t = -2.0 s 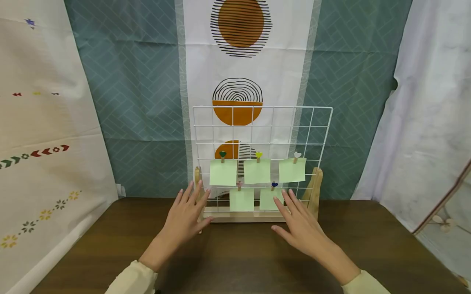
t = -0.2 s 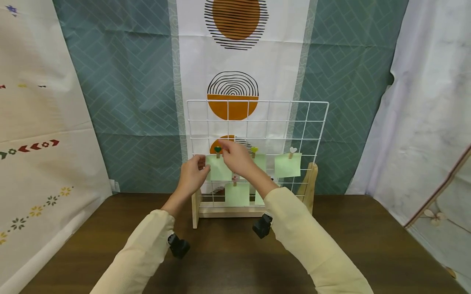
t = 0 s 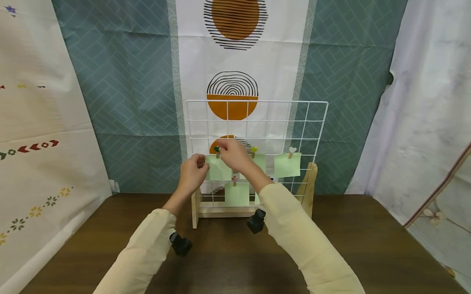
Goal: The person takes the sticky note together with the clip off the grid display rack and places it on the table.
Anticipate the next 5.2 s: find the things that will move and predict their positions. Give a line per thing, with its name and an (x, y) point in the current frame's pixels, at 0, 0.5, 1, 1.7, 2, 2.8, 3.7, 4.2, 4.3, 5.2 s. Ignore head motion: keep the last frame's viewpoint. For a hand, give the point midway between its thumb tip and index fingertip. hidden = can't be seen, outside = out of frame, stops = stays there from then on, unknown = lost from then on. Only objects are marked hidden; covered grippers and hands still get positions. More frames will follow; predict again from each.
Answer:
light green sticky note: (219, 168) (219, 168) (219, 169) (219, 168) (216, 170) (212, 199) (193, 226) (182, 236) (180, 237) (176, 241)
wooden clip with green heart: (218, 152) (218, 154) (218, 153) (218, 149) (225, 150) (250, 177) (287, 201) (304, 215) (306, 220) (320, 230)
left hand: (204, 161) (205, 158) (205, 157) (204, 157) (200, 159) (198, 188) (179, 216) (170, 226) (168, 227) (163, 231)
right hand: (216, 145) (213, 148) (214, 148) (213, 145) (221, 149) (246, 176) (285, 197) (300, 213) (304, 216) (317, 228)

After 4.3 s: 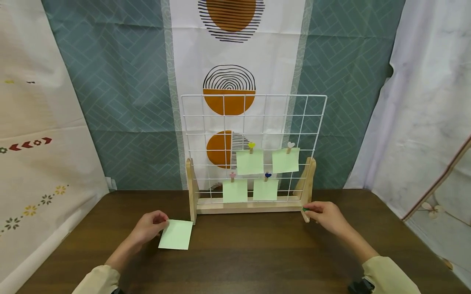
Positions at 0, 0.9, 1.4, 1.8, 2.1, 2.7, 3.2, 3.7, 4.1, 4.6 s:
light green sticky note: (176, 234) (170, 239) stops
wooden clip with green heart: (305, 215) (319, 225) stops
left hand: (166, 224) (161, 228) (160, 227) (158, 221) (160, 213) (184, 196) (201, 184) (215, 171) (229, 163) (236, 158)
right hand: (303, 211) (316, 223) (316, 223) (318, 215) (316, 202) (305, 185) (291, 170) (270, 159) (256, 147) (247, 142)

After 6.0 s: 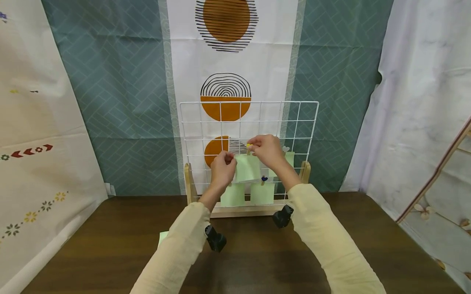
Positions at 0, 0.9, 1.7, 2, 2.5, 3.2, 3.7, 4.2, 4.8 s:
light green sticky note: (247, 167) (242, 177) (230, 206) (225, 213) (213, 228) (207, 235) (202, 238) stops
wooden clip with yellow heart: (249, 149) (252, 154) (262, 175) (267, 185) (282, 197) (306, 212) (319, 222) (324, 227) (323, 228)
left hand: (232, 159) (226, 170) (215, 197) (211, 205) (200, 220) (192, 228) (189, 229) stops
right hand: (246, 146) (248, 152) (260, 174) (265, 184) (279, 196) (303, 210) (316, 220) (321, 225) (321, 223)

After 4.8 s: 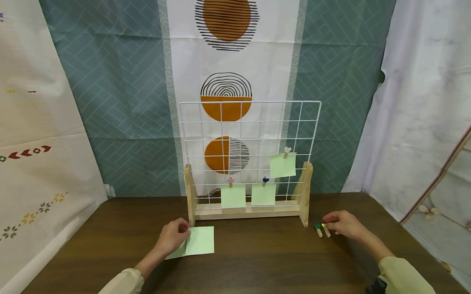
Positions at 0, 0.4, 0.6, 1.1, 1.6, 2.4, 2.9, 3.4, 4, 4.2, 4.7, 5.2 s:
left hand: (187, 231) (185, 230) (185, 229) (186, 226) (190, 222) (210, 209) (222, 193) (238, 179) (256, 170) (260, 168) (267, 166) (269, 164)
right hand: (323, 225) (323, 222) (323, 218) (323, 210) (320, 199) (311, 180) (307, 168) (300, 156) (292, 150) (289, 149) (286, 146) (284, 148)

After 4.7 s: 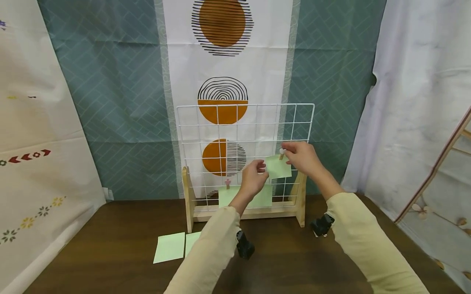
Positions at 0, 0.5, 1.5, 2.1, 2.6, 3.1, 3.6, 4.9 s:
light green sticky note: (278, 167) (278, 167) (280, 167) (279, 170) (272, 181) (257, 192) (245, 202) (231, 233)
wooden clip with white heart: (282, 154) (282, 154) (281, 154) (283, 150) (283, 154) (282, 169) (292, 180) (321, 209)
left hand: (263, 167) (265, 165) (266, 163) (265, 166) (257, 176) (242, 189) (230, 198) (216, 229)
right hand: (281, 148) (280, 149) (278, 150) (282, 144) (280, 151) (280, 166) (290, 176) (318, 207)

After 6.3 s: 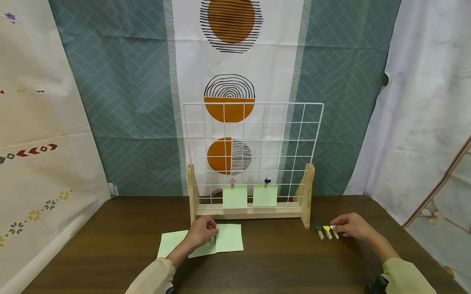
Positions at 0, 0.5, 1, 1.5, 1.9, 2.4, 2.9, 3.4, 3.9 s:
left hand: (215, 231) (213, 230) (212, 230) (213, 213) (216, 202) (220, 194) stops
right hand: (332, 228) (333, 224) (324, 212) (302, 195) (279, 189) (253, 185) (236, 180) (229, 178) (228, 180)

